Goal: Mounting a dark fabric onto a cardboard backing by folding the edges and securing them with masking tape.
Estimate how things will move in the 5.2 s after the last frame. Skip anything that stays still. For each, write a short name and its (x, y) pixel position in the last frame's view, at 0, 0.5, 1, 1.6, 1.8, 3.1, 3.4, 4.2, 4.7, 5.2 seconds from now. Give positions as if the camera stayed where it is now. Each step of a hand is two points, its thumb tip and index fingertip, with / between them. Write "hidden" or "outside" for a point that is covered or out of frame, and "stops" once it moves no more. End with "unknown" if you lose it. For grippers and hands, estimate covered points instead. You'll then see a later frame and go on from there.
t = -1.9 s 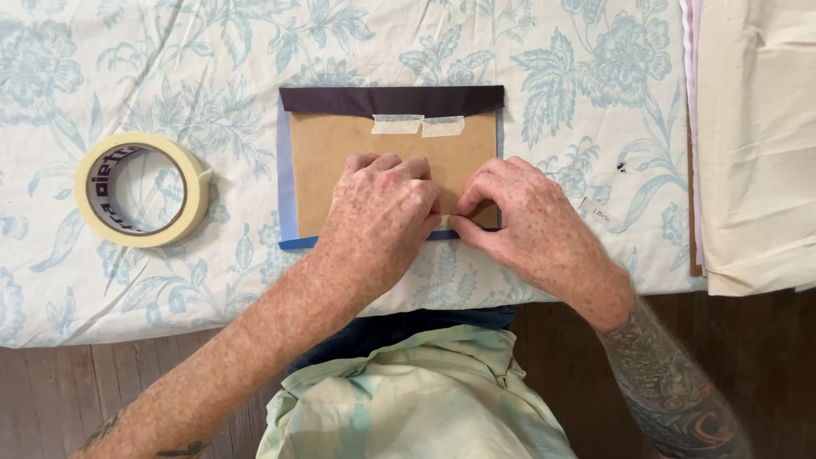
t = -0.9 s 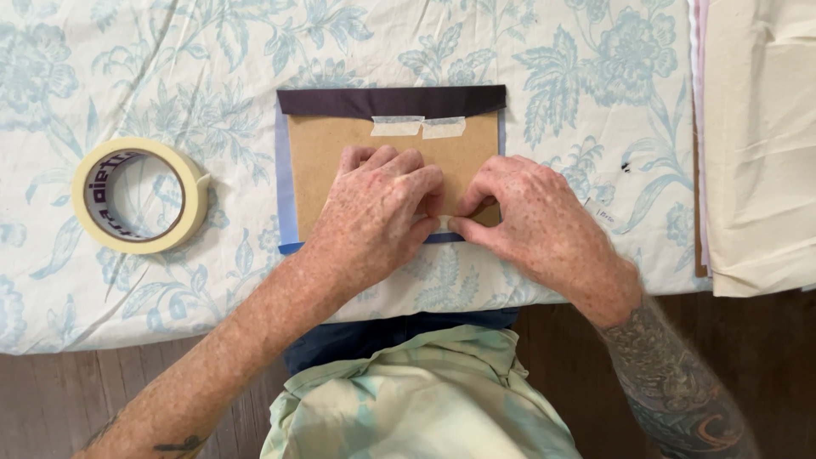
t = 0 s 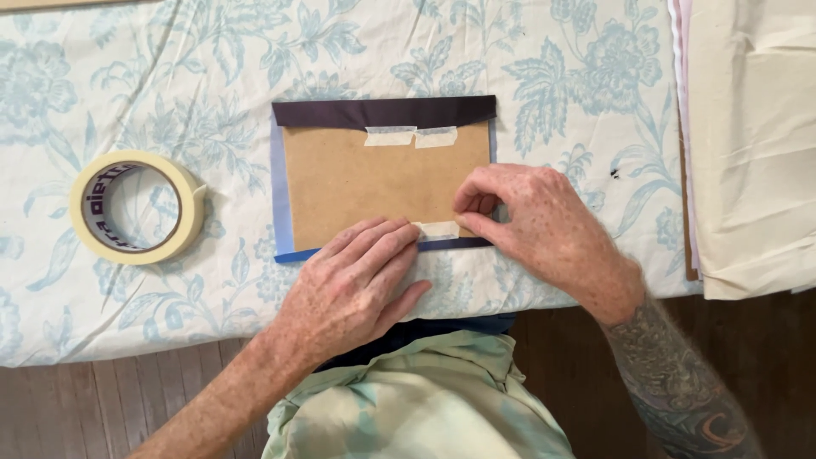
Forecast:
roll of masking tape: (135, 207) (135, 207) (135, 207) (135, 207) (135, 207) (129, 220) (134, 234) (194, 237) (181, 240) (178, 240)
strip of masking tape: hidden hidden hidden hidden hidden hidden hidden (235, 205) (245, 219) (253, 216)
strip of masking tape: (440, 231) (420, 233) (428, 232) (435, 231) stops
left hand: (430, 282)/(416, 242) (433, 293)/(404, 247) (430, 292)/(401, 249) (448, 301)/(423, 244) (455, 304)/(430, 245) (178, 259)/(152, 212) (182, 273)/(155, 219) (213, 241)/(218, 226) (226, 243)/(223, 241) (213, 230)/(213, 230)
right hand: (454, 221)/(457, 214) (429, 246)/(434, 236) (418, 247)/(431, 243) (437, 227)/(452, 230) (446, 236)/(453, 235) (206, 249)/(190, 176) (174, 220)/(176, 221) (211, 225)/(240, 200) (215, 234)/(225, 203) (210, 231)/(211, 218)

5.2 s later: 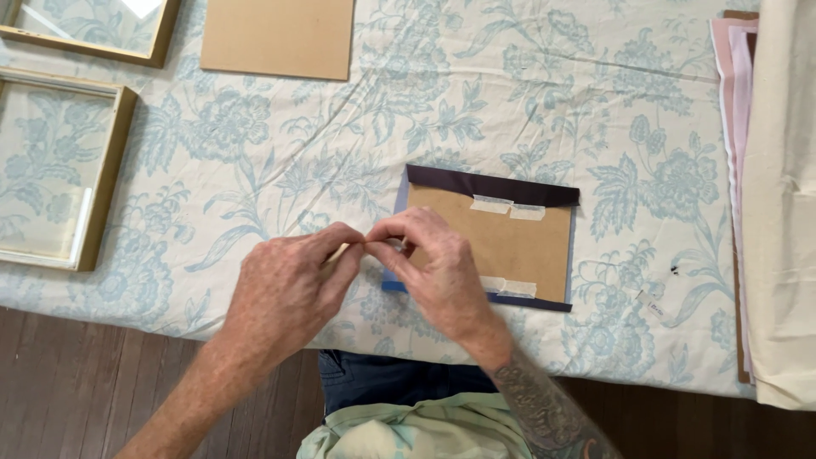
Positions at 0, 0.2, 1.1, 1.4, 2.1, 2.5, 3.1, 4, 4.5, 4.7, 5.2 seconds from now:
roll of masking tape: (329, 252) (315, 259) (276, 194) stops
strip of masking tape: (393, 245) (381, 248) (500, 199) (474, 192) (468, 186) (467, 184) (461, 193) (458, 190) (465, 194) stops
left hand: (358, 250)/(354, 251) (346, 253)/(351, 245) (414, 226)/(412, 193) (471, 196)/(468, 170) (454, 181)/(456, 183) (453, 171)/(454, 182) (450, 199)/(442, 213) (443, 190)/(439, 198) (439, 194)/(438, 197) stops
right hand: (365, 250)/(369, 240) (352, 250)/(358, 242) (507, 210)/(504, 203) (484, 194)/(477, 169) (477, 185)/(470, 173) (479, 191)/(481, 180) (485, 197)/(479, 200) (481, 188)/(475, 190) (484, 199)/(477, 181) (493, 200)/(484, 176) (483, 196)/(484, 187)

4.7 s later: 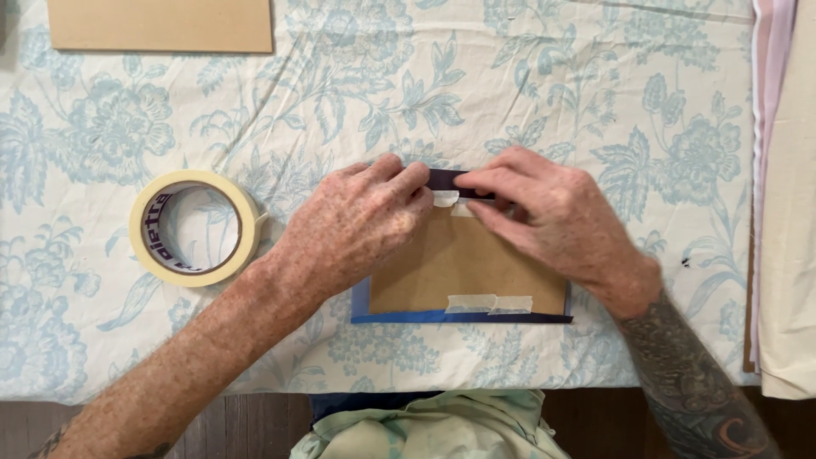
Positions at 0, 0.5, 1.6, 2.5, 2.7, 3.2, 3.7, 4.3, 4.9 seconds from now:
left hand: (409, 202)/(410, 202) (406, 200)/(408, 206) (408, 194)/(422, 187) (417, 210)/(419, 205) (411, 200)/(416, 195) (405, 192)/(427, 177) (397, 204)/(422, 179) (398, 218)/(411, 201) (414, 227)/(406, 214)
right hand: (475, 205)/(463, 177) (462, 206)/(463, 194) (440, 198)/(441, 189) (442, 203)/(441, 201) (448, 200)/(445, 198) (447, 196)/(445, 199) (444, 193)/(440, 189) stops

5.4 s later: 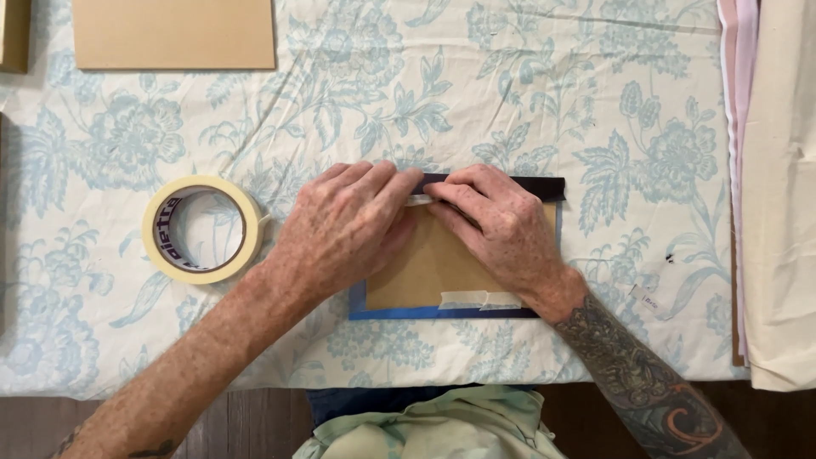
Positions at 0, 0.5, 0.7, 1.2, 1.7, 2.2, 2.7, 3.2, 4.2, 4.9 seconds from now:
left hand: (411, 210)/(406, 189) (404, 197)/(401, 196) (401, 190)/(415, 171) (412, 193)/(408, 196) (411, 204)/(406, 208) (407, 208)/(399, 214) (406, 212)/(398, 214) (404, 223)/(403, 213) (410, 283)/(413, 205) (408, 276)/(404, 210)
right hand: (432, 200)/(428, 191) (432, 193)/(431, 187) (427, 193)/(428, 188) (427, 205)/(429, 193) (433, 199)/(433, 197) (432, 204)/(434, 202) (433, 208)/(436, 209) (435, 209)/(437, 210) (448, 225)/(447, 203) (418, 218)/(424, 217)

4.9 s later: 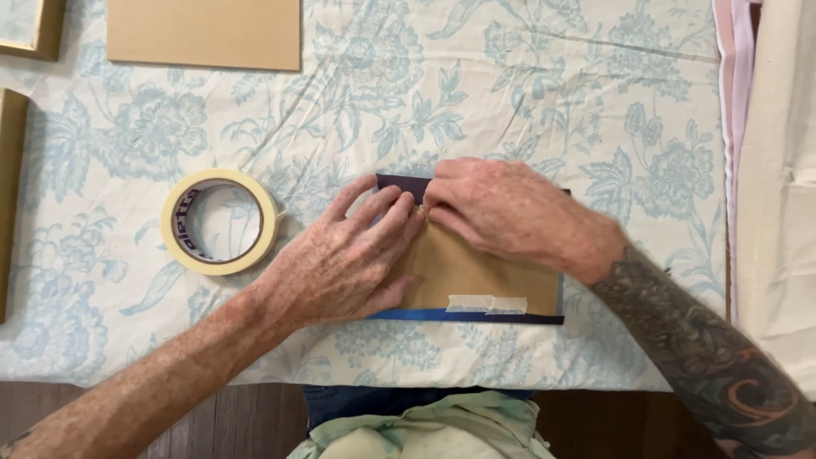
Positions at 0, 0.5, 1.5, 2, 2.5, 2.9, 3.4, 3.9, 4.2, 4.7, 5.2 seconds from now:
left hand: (419, 273)/(419, 208) (413, 279)/(408, 216) (420, 257)/(421, 221) outside/(633, 445) outside (287, 343)/(285, 324) (267, 288)/(265, 257) (299, 268)/(302, 245) (388, 261)/(384, 242) (317, 260)/(313, 233) (379, 324)/(374, 300)
right hand: (430, 217)/(435, 217) (404, 223)/(409, 223) (480, 205)/(489, 221) (578, 293)/(568, 287) (581, 322)/(567, 315) (585, 333)/(572, 324) (583, 330)/(573, 323) (586, 316)/(575, 308) (574, 294)/(570, 285) (578, 299)/(572, 291) (560, 312)/(554, 294)

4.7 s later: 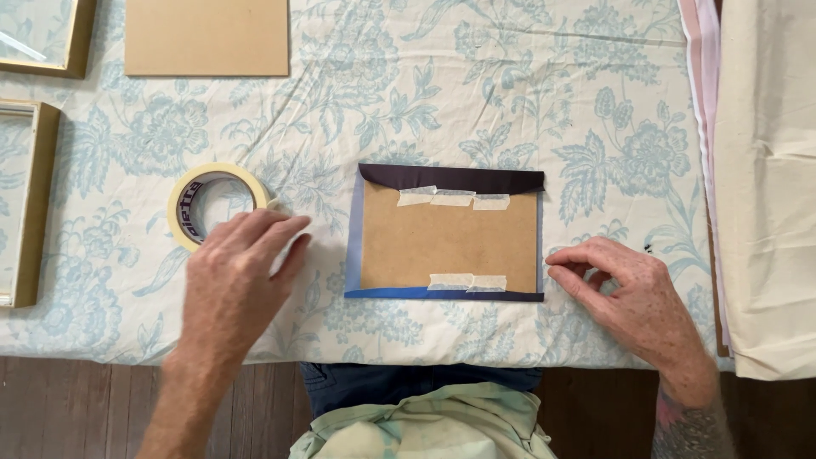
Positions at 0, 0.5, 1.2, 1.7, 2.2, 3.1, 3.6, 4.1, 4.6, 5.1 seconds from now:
left hand: (309, 242)/(305, 217) (366, 299)/(361, 277) (379, 282)/(368, 274) (385, 208)/(366, 168) (376, 209)/(365, 172) (355, 208)/(363, 169) (380, 267)/(386, 237) (416, 284)/(391, 254) stops
right hand: (555, 273)/(550, 265) (541, 288)/(535, 271) (516, 287)/(520, 273) (519, 284)/(521, 274) (522, 282)/(522, 275) (538, 267)/(531, 252) (535, 272)/(528, 259) (519, 288)/(524, 256) stops

